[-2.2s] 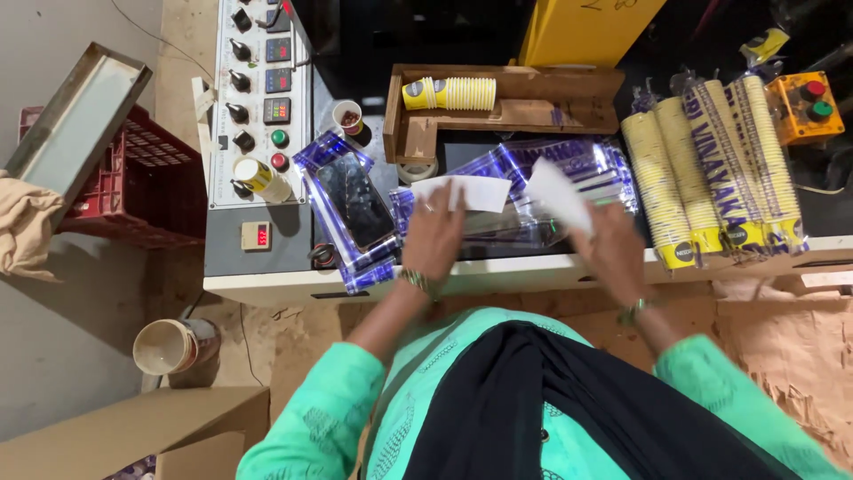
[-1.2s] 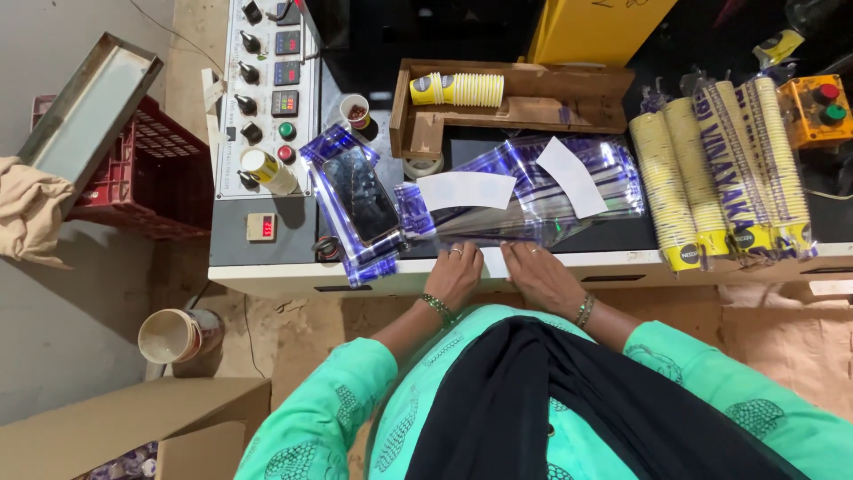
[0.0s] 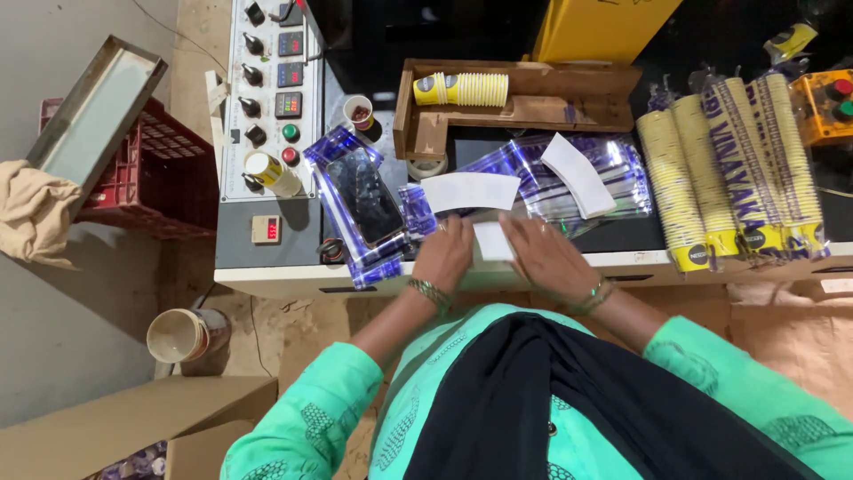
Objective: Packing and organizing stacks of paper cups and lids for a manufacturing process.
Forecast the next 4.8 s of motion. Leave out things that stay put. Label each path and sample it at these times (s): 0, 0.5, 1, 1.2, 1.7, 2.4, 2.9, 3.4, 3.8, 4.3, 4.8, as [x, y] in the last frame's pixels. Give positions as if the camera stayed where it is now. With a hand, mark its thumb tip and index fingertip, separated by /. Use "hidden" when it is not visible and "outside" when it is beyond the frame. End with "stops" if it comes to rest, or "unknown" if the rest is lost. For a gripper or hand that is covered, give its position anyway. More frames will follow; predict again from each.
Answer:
small bunch of white paper blanks: [492, 241] [507, 254] [562, 155] hidden hidden hidden hidden hidden hidden hidden hidden
small bunch of white paper blanks: hidden hidden hidden [472, 189] [495, 268] hidden hidden hidden hidden hidden hidden
small bunch of white paper blanks: hidden hidden hidden hidden hidden [471, 181] [495, 270] [516, 205] [556, 155] hidden hidden
left hand: [460, 243]/[460, 226] [475, 257]/[482, 239] [441, 195]/[441, 166] [446, 195]/[443, 172] [470, 275]/[470, 257] [439, 183]/[440, 172] [465, 272]/[466, 257] [456, 215]/[462, 186] [433, 195]/[434, 171] [461, 268]/[461, 244] [471, 282]/[469, 275]
right hand: [510, 260]/[502, 216] [529, 268]/[527, 244] [540, 192]/[569, 155] [489, 213]/[495, 163] [515, 281]/[507, 248] [484, 210]/[485, 163] [515, 281]/[506, 247] [542, 241]/[555, 208] [540, 196]/[571, 159] [511, 282]/[506, 238] [519, 280]/[512, 261]

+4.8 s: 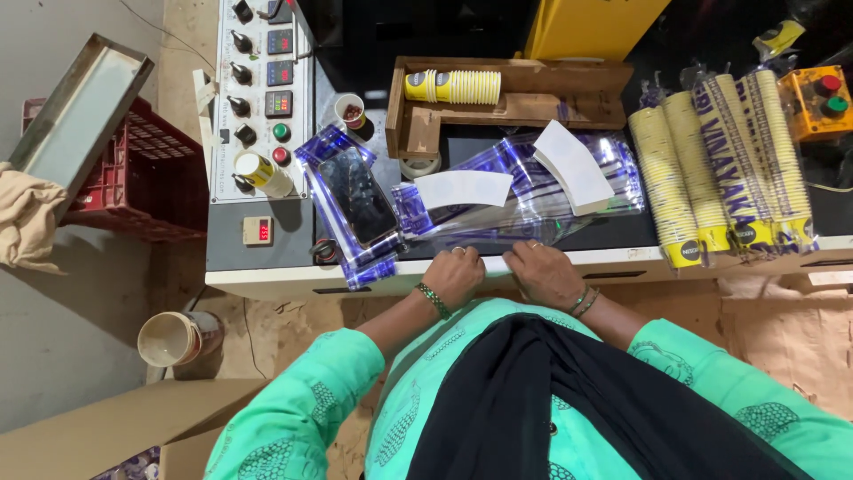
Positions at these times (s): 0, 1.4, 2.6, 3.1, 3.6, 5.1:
stack of white paper cup blanks: [574, 167] [574, 167] [574, 167] [574, 167] [578, 119] [567, 150]
small bunch of white paper blanks: hidden hidden [491, 231] [506, 215] [567, 123] hidden
left hand: [470, 275]/[467, 268] [475, 263]/[472, 256] [461, 235]/[461, 219] [472, 222]/[474, 213] [437, 177]/[436, 154] [432, 181]/[434, 154]
right hand: [518, 272]/[510, 252] [522, 265]/[513, 242] [519, 241]/[505, 207] [535, 230]/[535, 212] [567, 170]/[605, 138] [527, 192]/[550, 171]

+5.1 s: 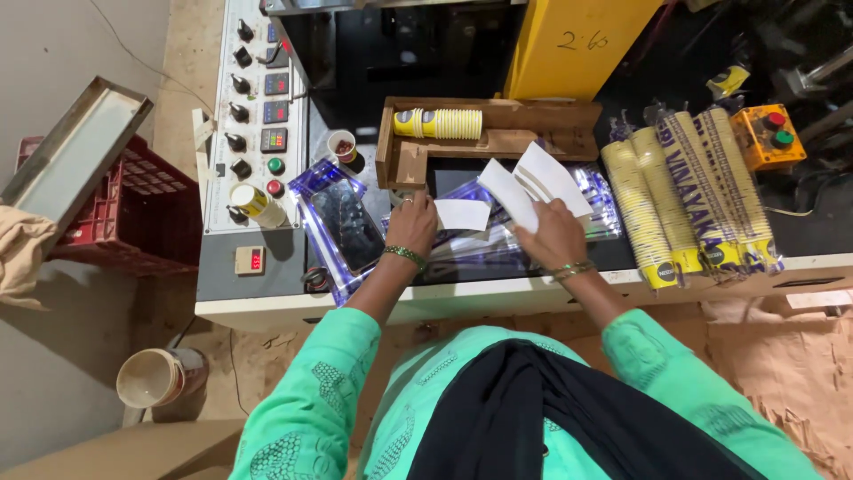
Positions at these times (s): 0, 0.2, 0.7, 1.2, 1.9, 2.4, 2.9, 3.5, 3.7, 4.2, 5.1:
small bunch of white paper blanks: hidden hidden [481, 295] [487, 227] hidden hidden hidden hidden hidden hidden hidden
small bunch of white paper blanks: hidden hidden hidden hidden [451, 231] [479, 298] [485, 236] hidden hidden hidden hidden
small bunch of white paper blanks: hidden hidden hidden hidden hidden hidden hidden [459, 233] [467, 277] [480, 298] hidden
left hand: [426, 220]/[427, 196] [423, 232]/[421, 207] [458, 299]/[458, 287] [441, 239]/[445, 215] [424, 243]/[422, 219] [455, 304]/[454, 284] [443, 245]/[444, 225] [433, 253]/[428, 227] [444, 295]/[439, 268] [454, 299]/[454, 293] [418, 244]/[415, 222]
right hand: [515, 230]/[535, 212] [502, 238]/[529, 220] [499, 309]/[490, 275] [509, 261]/[514, 238] [472, 256]/[470, 212] [496, 312]/[487, 277] [510, 265]/[513, 240] [483, 257]/[488, 212] [489, 293]/[478, 253] [500, 303]/[490, 287] [473, 244]/[480, 221]

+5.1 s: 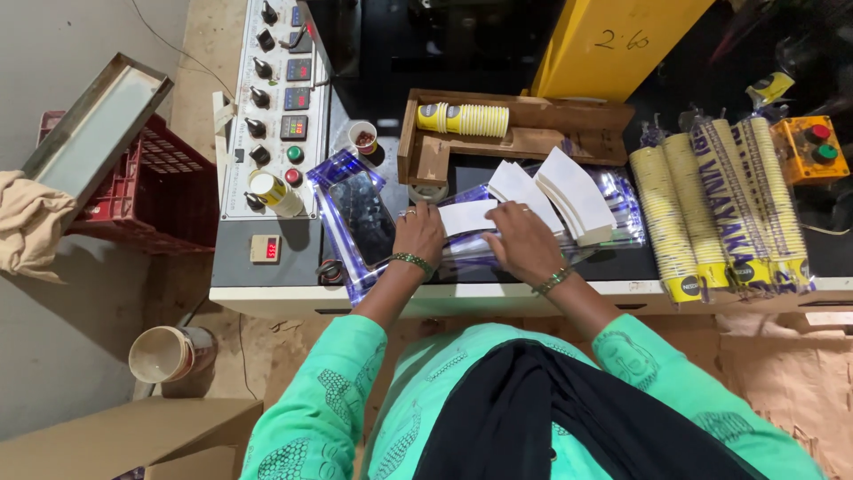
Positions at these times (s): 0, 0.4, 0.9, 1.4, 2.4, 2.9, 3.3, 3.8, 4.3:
stack of white paper cup blanks: [525, 193] [525, 193] [525, 193] [525, 193] [525, 193] [525, 193] [534, 181] [527, 196] [529, 245]
thin pile of white paper cup blanks: [465, 216] [465, 216] [465, 216] [465, 216] [476, 294] [499, 251] hidden hidden hidden
small bunch of white paper blanks: [467, 216] [451, 224] [486, 296] [517, 197] hidden hidden hidden hidden hidden
left hand: [431, 234]/[429, 211] [427, 239]/[422, 212] [463, 303]/[461, 290] [442, 246]/[431, 215] [454, 295]/[454, 276] [471, 250]/[470, 245] [495, 198]/[526, 142] [485, 221]/[491, 186] [491, 266]/[497, 237]
right hand: [488, 237]/[496, 214] [471, 244]/[464, 203] [508, 309]/[498, 283] [521, 238]/[544, 212] [500, 310]/[493, 272] [511, 272]/[512, 246] [517, 216]/[542, 189] [516, 237]/[537, 194] [530, 277]/[527, 241]

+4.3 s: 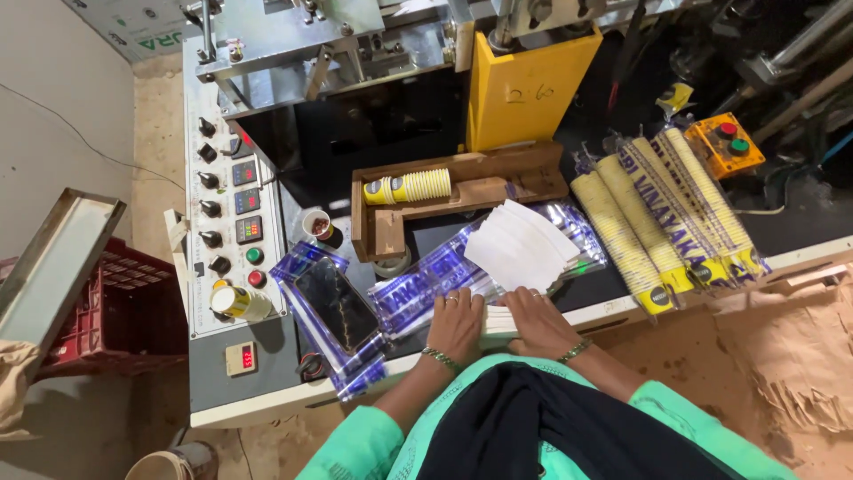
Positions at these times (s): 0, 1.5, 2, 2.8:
stack of white paper cup blanks: [497, 321] [460, 218] [451, 280] [516, 230]
left hand: [473, 334]/[473, 304] [449, 230]/[425, 218] [433, 275]/[417, 243] [517, 335]/[499, 281]
right hand: [514, 339]/[503, 303] [506, 267]/[546, 206] [481, 329]/[486, 251] [515, 269]/[522, 248]

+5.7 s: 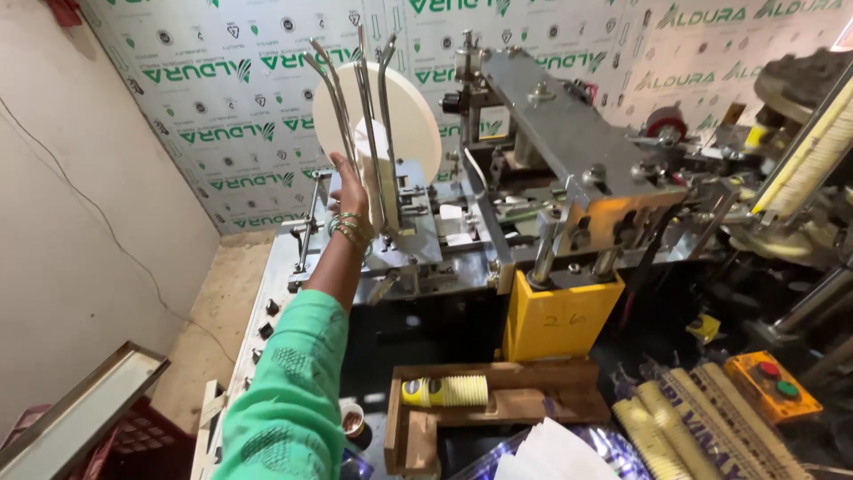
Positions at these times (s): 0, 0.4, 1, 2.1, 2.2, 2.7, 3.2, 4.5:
stack of white paper cup blanks: [553, 456] [553, 456] outside outside outside outside outside outside
stack of white paper cup blanks: [376, 167] [376, 188] stops
left hand: [340, 154]/[343, 177] [378, 194]/[373, 188] outside/[487, 432] outside outside outside outside outside

